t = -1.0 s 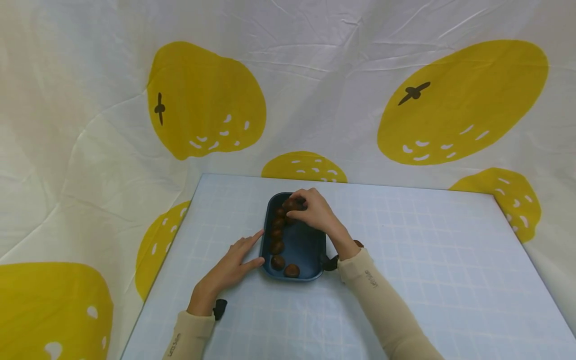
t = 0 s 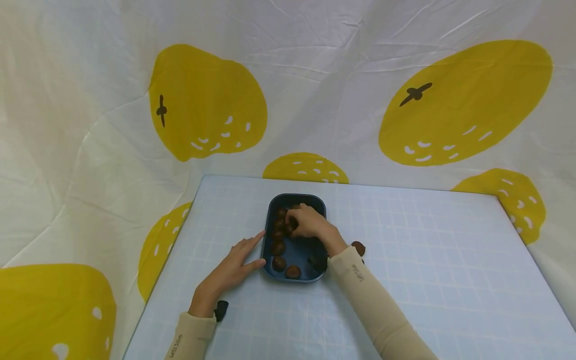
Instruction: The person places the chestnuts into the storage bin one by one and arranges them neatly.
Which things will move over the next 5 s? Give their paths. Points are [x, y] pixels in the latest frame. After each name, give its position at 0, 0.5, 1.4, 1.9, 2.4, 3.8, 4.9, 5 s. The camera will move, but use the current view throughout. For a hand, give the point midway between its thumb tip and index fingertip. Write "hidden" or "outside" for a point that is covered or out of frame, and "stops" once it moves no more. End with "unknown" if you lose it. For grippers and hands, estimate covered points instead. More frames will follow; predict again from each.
right hand: [288, 233] [286, 227] [315, 215] [344, 228] [359, 237] [358, 251] stops

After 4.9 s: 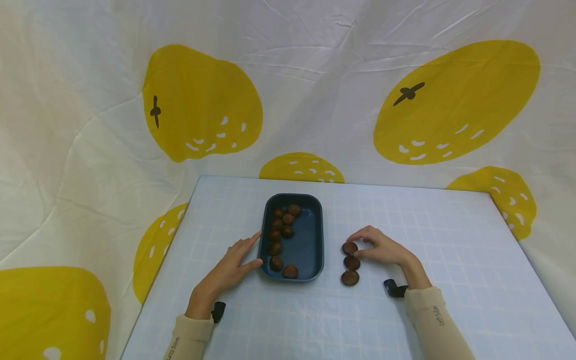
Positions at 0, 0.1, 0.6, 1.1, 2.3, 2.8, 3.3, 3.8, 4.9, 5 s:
brown chestnut: [350, 248] [350, 248] [350, 247] [349, 245] [322, 220] [299, 214] [281, 217] [284, 231] [286, 239] [286, 239]
right hand: [353, 250] [352, 251] [351, 251] [350, 248] [321, 224] [296, 218] [278, 222] [281, 237] stops

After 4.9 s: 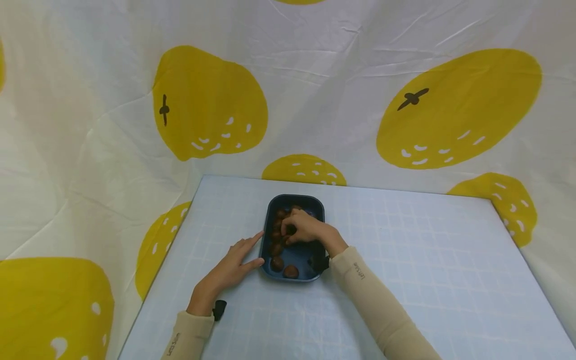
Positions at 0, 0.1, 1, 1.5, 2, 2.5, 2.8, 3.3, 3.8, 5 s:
brown chestnut: [351, 265] [351, 265] [351, 265] [351, 265] [351, 265] [351, 265] [351, 264] [351, 264] [350, 264] [339, 236]
right hand: [284, 241] [282, 241] [304, 228] [335, 242] [353, 263] [352, 268] [352, 269] [351, 270] [350, 268] [339, 239]

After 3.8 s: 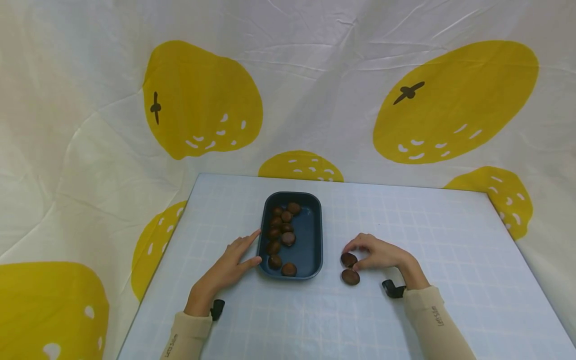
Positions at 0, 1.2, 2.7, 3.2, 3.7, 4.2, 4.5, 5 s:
brown chestnut: [348, 260] [337, 232] [277, 223] [278, 234] [282, 247] [282, 251] stops
right hand: [348, 264] [337, 236] [273, 226] [276, 239] [282, 252] [282, 250] [278, 245] [287, 236]

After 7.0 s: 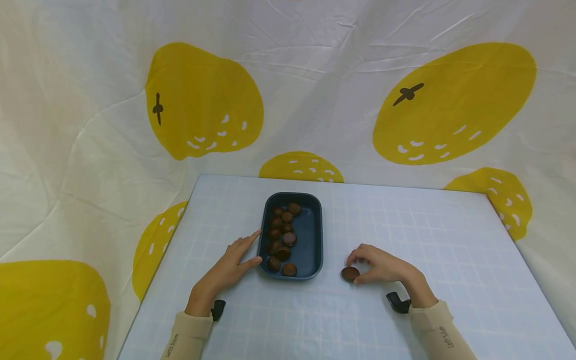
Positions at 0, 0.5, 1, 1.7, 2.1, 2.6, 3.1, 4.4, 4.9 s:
brown chestnut: [350, 274] [350, 274] [349, 274] [345, 265] [342, 256] [331, 241] [311, 230] [277, 246] [280, 258]
right hand: [352, 278] [352, 279] [350, 278] [346, 268] [343, 258] [332, 245] [311, 236] [275, 248] [281, 258]

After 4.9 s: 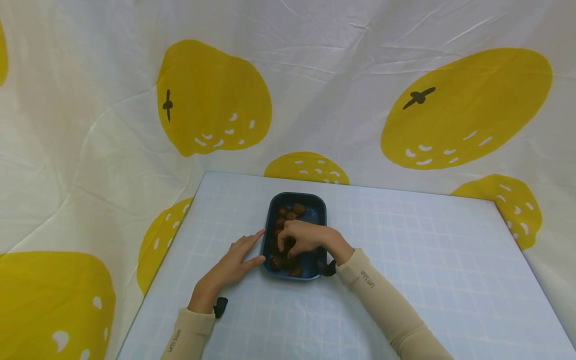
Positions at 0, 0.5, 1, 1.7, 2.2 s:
right hand: [284, 258] [279, 250] [284, 235] [315, 232] [348, 240]

